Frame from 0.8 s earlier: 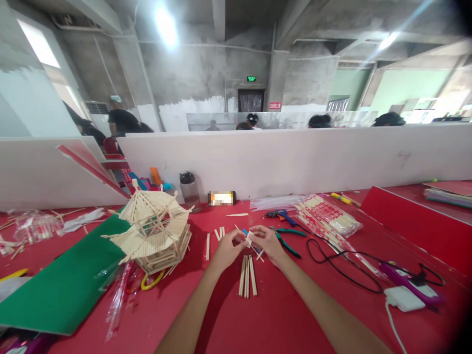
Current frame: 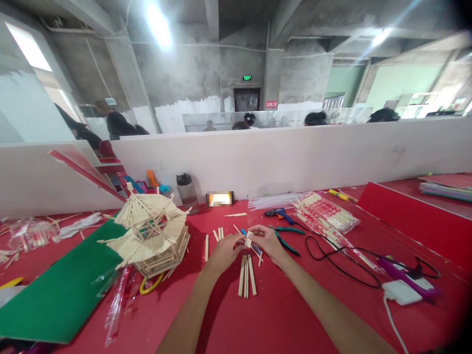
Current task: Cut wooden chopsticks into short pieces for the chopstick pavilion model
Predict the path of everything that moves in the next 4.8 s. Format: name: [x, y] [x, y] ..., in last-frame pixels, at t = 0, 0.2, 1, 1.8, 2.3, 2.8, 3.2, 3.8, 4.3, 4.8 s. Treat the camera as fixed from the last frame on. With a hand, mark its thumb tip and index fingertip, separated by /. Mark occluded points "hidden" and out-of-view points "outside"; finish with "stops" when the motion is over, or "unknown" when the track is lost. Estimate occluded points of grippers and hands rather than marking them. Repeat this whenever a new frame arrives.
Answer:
bunch of short chopstick pieces: [249, 240] [249, 240] [248, 239] [255, 231] [258, 230] [257, 231] [257, 232] [246, 242] stops
short chopstick piece: [260, 259] [260, 259] [260, 259] [260, 259] [263, 255] [266, 258] [248, 236] hidden hidden hidden
left hand: [244, 246]/[249, 238] [244, 247]/[249, 239] [245, 245]/[250, 239] [251, 249]/[253, 245] [265, 264]/[266, 263] [259, 263]/[270, 266] [244, 238]/[248, 237] [242, 246]/[247, 237] [243, 248]/[247, 241] [243, 249]/[246, 243]
right hand: [250, 236]/[250, 232] [249, 235]/[249, 232] [249, 235]/[248, 232] [257, 226]/[257, 224] [259, 225]/[259, 223] [259, 225]/[259, 223] [259, 227]/[258, 225] [246, 240]/[243, 238] [244, 243]/[240, 241] [245, 245]/[240, 242]

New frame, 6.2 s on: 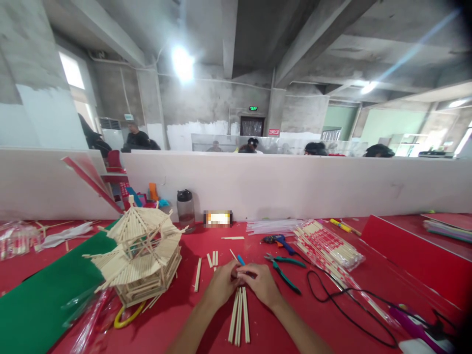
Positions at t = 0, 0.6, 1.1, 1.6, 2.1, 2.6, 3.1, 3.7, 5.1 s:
left hand: [243, 278]/[244, 274] [243, 282]/[246, 274] [244, 280]/[244, 274] [243, 281]/[244, 275] [242, 283]/[244, 274] [242, 282]/[244, 271] [243, 283]/[244, 271] [243, 282]/[244, 271] [241, 280]/[240, 283]

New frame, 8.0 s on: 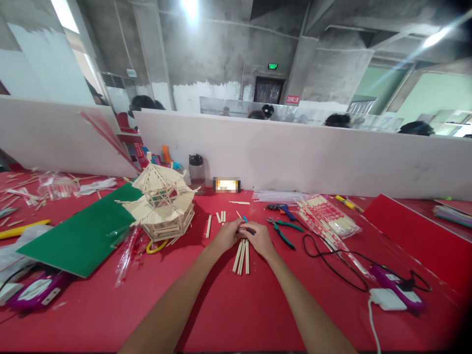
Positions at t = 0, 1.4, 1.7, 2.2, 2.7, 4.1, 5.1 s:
long wooden chopstick: [240, 217] [240, 217] [240, 217] [240, 217] [240, 217] [247, 227] [254, 209]
left hand: [244, 234]/[248, 224] [245, 235]/[245, 228] [244, 236]/[245, 228] [245, 235]/[247, 227] [238, 228]/[238, 226] [236, 221]/[236, 224] [242, 226]/[243, 225]
right hand: [242, 230]/[239, 228] [243, 230]/[241, 228] [243, 230]/[241, 228] [244, 230]/[243, 228] [252, 226]/[251, 227] [254, 234]/[254, 233] [251, 226]/[249, 222]

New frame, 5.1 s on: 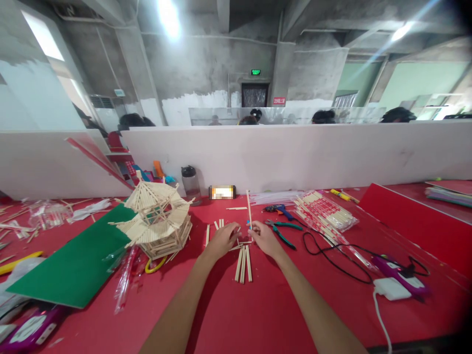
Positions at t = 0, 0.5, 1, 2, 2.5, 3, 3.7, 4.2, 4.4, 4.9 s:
long wooden chopstick: [250, 214] [257, 215] [255, 215] [255, 214] [255, 216] [262, 210] stops
left hand: [240, 233]/[241, 231] [246, 234]/[250, 230] [245, 239]/[250, 229] [246, 239]/[249, 228] [245, 239]/[250, 229] [229, 209]/[223, 205] [229, 201]/[223, 201] [228, 200]/[223, 200] [229, 200]/[223, 199] [228, 199]/[222, 195]
right hand: [249, 231]/[247, 227] [248, 228]/[247, 226] [249, 229]/[249, 225] [249, 229]/[249, 226] [249, 229]/[248, 227] [254, 224]/[253, 222] stops

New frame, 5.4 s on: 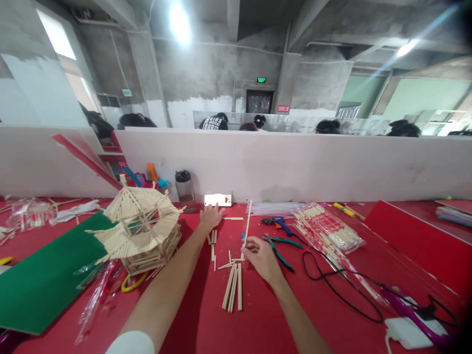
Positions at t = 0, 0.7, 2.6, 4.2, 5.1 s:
long wooden chopstick: [246, 230] [240, 248] [244, 252] stops
left hand: [223, 209]/[218, 203] [221, 207]/[214, 201] [205, 199]/[206, 198] unknown
right hand: [242, 249]/[242, 243] [247, 259]/[241, 254] [231, 204]/[232, 200] [228, 210]/[227, 212] [227, 213]/[225, 213]

